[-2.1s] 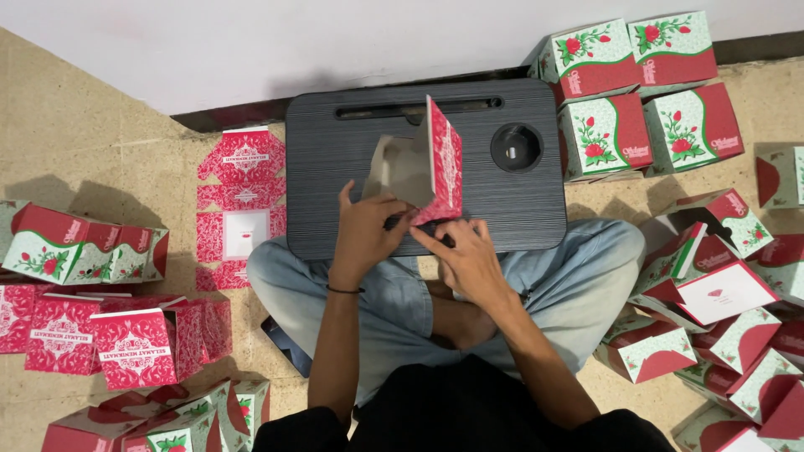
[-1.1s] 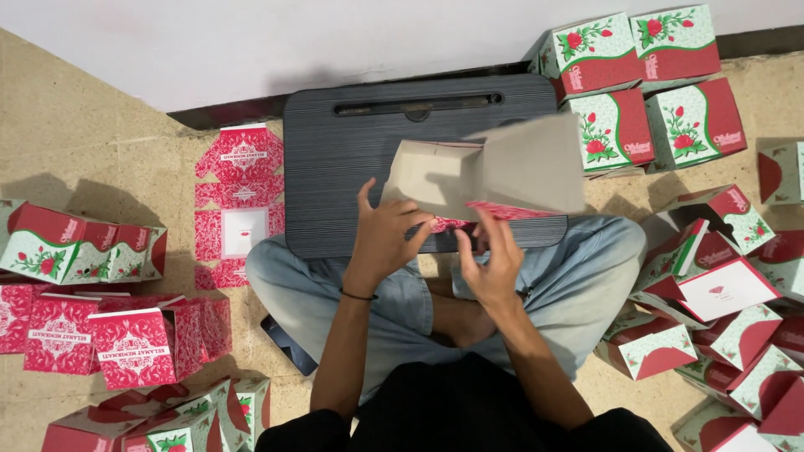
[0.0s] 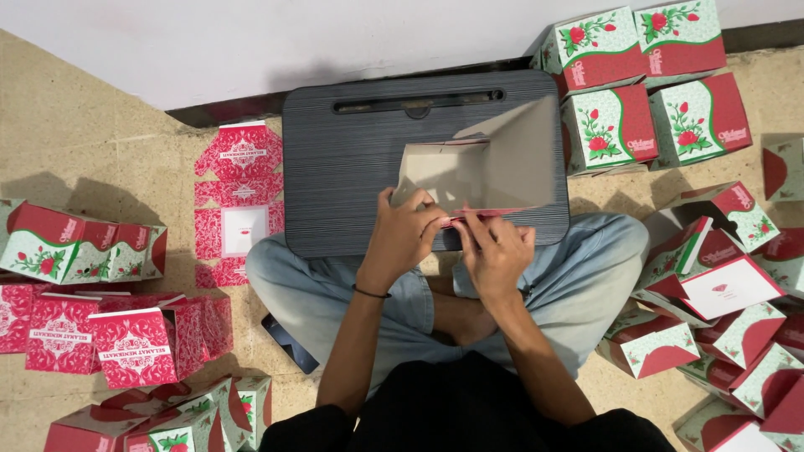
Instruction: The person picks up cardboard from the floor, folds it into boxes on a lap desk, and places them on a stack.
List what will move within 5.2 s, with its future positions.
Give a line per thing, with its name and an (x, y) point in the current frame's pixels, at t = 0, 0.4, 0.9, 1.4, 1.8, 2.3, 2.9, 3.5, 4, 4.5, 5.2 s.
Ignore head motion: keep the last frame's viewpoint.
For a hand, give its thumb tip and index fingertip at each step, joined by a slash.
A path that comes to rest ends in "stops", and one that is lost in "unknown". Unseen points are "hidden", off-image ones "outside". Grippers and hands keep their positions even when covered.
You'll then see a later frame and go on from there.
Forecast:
pink patterned cardboard box: (462, 176) (468, 174) (462, 175) (460, 176) (461, 173) (463, 173) (454, 171) (455, 182) (453, 176) (456, 183) (453, 193)
left hand: (447, 221)/(445, 224) (417, 242)/(419, 230) (425, 226)/(408, 224) (424, 221)/(408, 224) (424, 223)/(425, 220) (426, 215)/(431, 218) (444, 229)/(441, 222) (363, 164)/(378, 143) (430, 172)/(427, 138) (438, 169)/(422, 146) (412, 232)/(430, 211)
right hand: (458, 222)/(463, 213) (464, 220)/(469, 222) (460, 219)/(470, 221) (458, 221)/(466, 221) (459, 222)/(464, 221) (460, 220)/(463, 217) (475, 214)/(477, 210) (551, 175)/(548, 147) (494, 170)/(500, 142) (492, 172)/(501, 143) (501, 223)/(484, 204)

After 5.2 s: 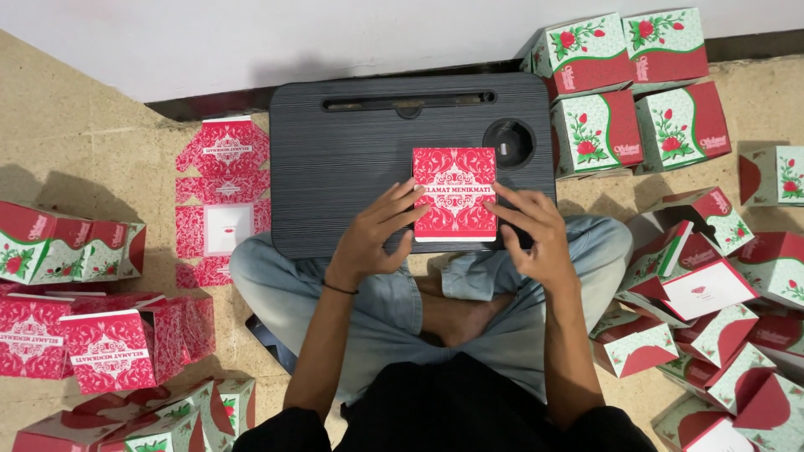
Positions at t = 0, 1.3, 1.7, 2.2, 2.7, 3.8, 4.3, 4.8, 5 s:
pink patterned cardboard box: (455, 193) (194, 285) (209, 351) (213, 333) (204, 318) (158, 323) stops
left hand: (413, 232)/(432, 211) (263, 277)/(168, 316) (257, 329)/(200, 391) (260, 333)/(220, 348) (239, 335)/(216, 301) (239, 277)/(249, 280) (236, 268)/(234, 276) (203, 264)/(201, 262) (203, 257)/(196, 256)
right hand: (502, 224)/(486, 205) (471, 207)/(478, 171) (460, 210)/(466, 178) (457, 208)/(460, 179) (452, 205)/(458, 177) (453, 201)/(456, 177) (461, 201)/(462, 178) stops

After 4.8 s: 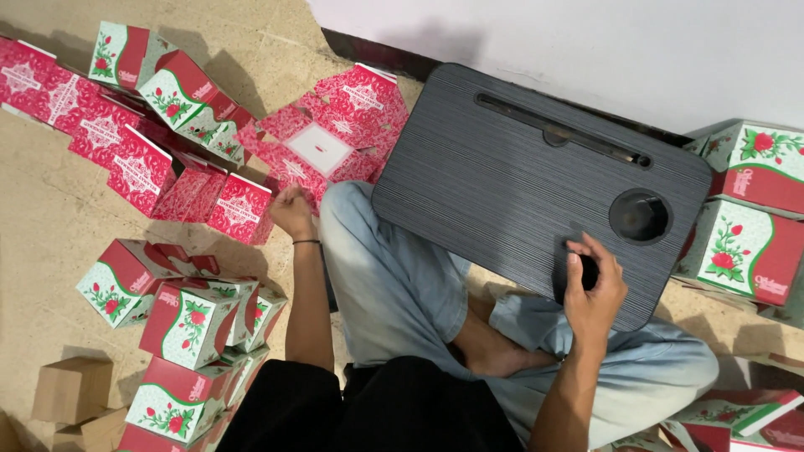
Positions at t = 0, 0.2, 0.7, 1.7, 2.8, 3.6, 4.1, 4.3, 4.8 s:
pink and grey die-cut cardboard sheet: (329, 136) (330, 137) (331, 138) (333, 138) (689, 123) (499, 191) (499, 183) (498, 180) (491, 188)
pink and grey die-cut cardboard sheet: hidden hidden hidden hidden (471, 215) (305, 133) (338, 154) stops
left hand: (299, 186)/(298, 184) (302, 180)/(297, 177) (311, 177)/(315, 182) (305, 167)/(315, 160) (421, 229)/(434, 237) (267, 230)/(265, 212) (325, 216)/(333, 196) (326, 214)/(340, 193) (329, 187)/(357, 180)
right hand: (575, 253)/(584, 234) (575, 254)/(583, 236) (576, 254)/(578, 239) (573, 251)/(574, 238) (634, 283)/(653, 257) (545, 238)/(630, 233) (517, 287)/(574, 253) (474, 308)/(493, 267) (517, 301)/(499, 290)

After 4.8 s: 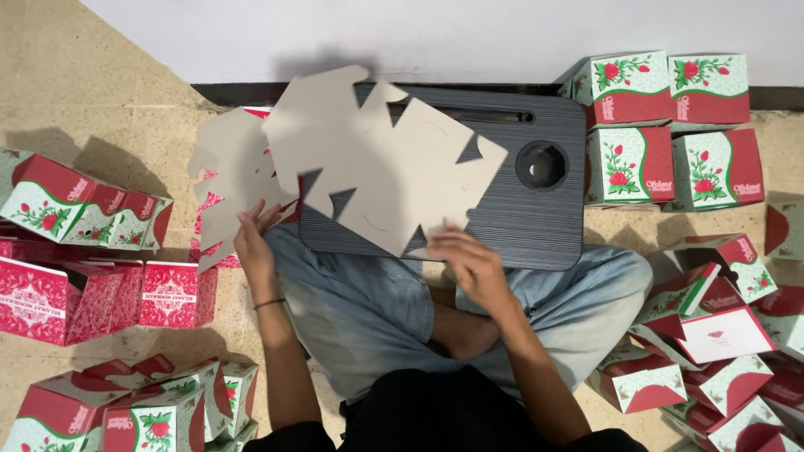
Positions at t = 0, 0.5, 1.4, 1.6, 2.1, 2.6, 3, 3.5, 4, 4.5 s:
pink and grey die-cut cardboard sheet: (383, 163) (404, 187) (456, 213) (461, 211) (441, 206) (391, 207) (392, 205) (390, 205) (422, 211) (475, 220)
left hand: (235, 216)/(265, 201) (291, 206)/(281, 197) (452, 240)/(463, 211) (457, 236)/(472, 210) (459, 231)/(475, 206) (476, 180)/(455, 134) (483, 178)/(456, 133) (479, 177)/(456, 134) (431, 173)/(420, 130) (448, 250)/(471, 223)
right hand: (443, 255)/(425, 252) (504, 259)/(497, 260) (626, 288)/(616, 237) (612, 245)/(590, 205) (467, 250)/(495, 204) (412, 262)/(442, 218) (474, 190)/(496, 185) (472, 244)/(486, 240) (494, 258)/(504, 227) (600, 264)/(575, 258)

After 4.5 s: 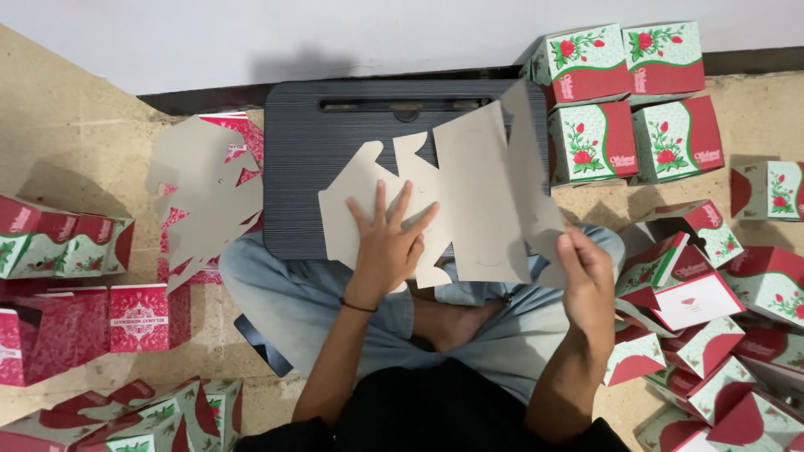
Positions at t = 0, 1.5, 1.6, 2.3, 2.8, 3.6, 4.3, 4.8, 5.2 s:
pink and grey die-cut cardboard sheet: (442, 203) (390, 208) (390, 205) (390, 203) (389, 204) (404, 210) (434, 213) (426, 213) (443, 209)
left hand: (420, 236)/(439, 207) (441, 169)/(419, 117) (446, 163)/(420, 111) (440, 157)/(418, 109) (441, 159)/(420, 111) (307, 274)/(317, 268) (366, 268)/(329, 262) (355, 260)/(321, 228) (434, 269)/(421, 221)
right hand: (567, 235)/(543, 232) (384, 269)/(379, 245) (398, 258)/(391, 238) (436, 189)/(459, 197) (444, 245)/(468, 253) (364, 277)/(353, 252) (549, 258)/(622, 263) (386, 230)/(383, 197) (455, 198)/(438, 184)

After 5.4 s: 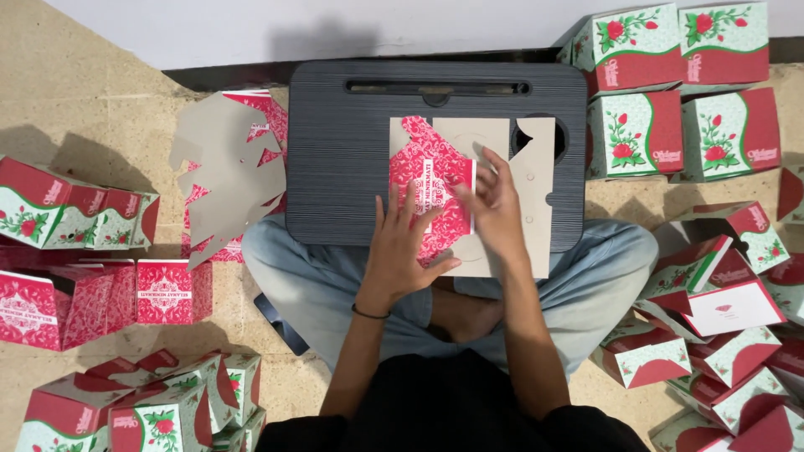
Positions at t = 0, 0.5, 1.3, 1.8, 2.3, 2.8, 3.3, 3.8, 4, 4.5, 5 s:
pink and grey die-cut cardboard sheet: (467, 197) (466, 195) (468, 197) (417, 192) (369, 178) (400, 202) (404, 195) (405, 197) (415, 201) (385, 206) (383, 200)
left hand: (461, 265)/(442, 209) (396, 151)/(374, 116) (398, 239)/(374, 198) (398, 289)/(412, 292) (392, 249)/(408, 237) (417, 245)/(440, 227) (444, 243)/(433, 239) (444, 229)/(435, 226) (385, 234)/(399, 215) (391, 295)/(418, 237) (403, 255)/(409, 244)
right hand: (454, 188)/(485, 144) (442, 184)/(458, 148) (445, 187)/(462, 154) (377, 190)/(402, 147) (422, 243)/(438, 196) (465, 288)/(457, 251) (463, 234)/(483, 244) (468, 233)/(478, 234) (496, 229)/(482, 229) (492, 240)/(466, 238) (455, 251)/(453, 245)

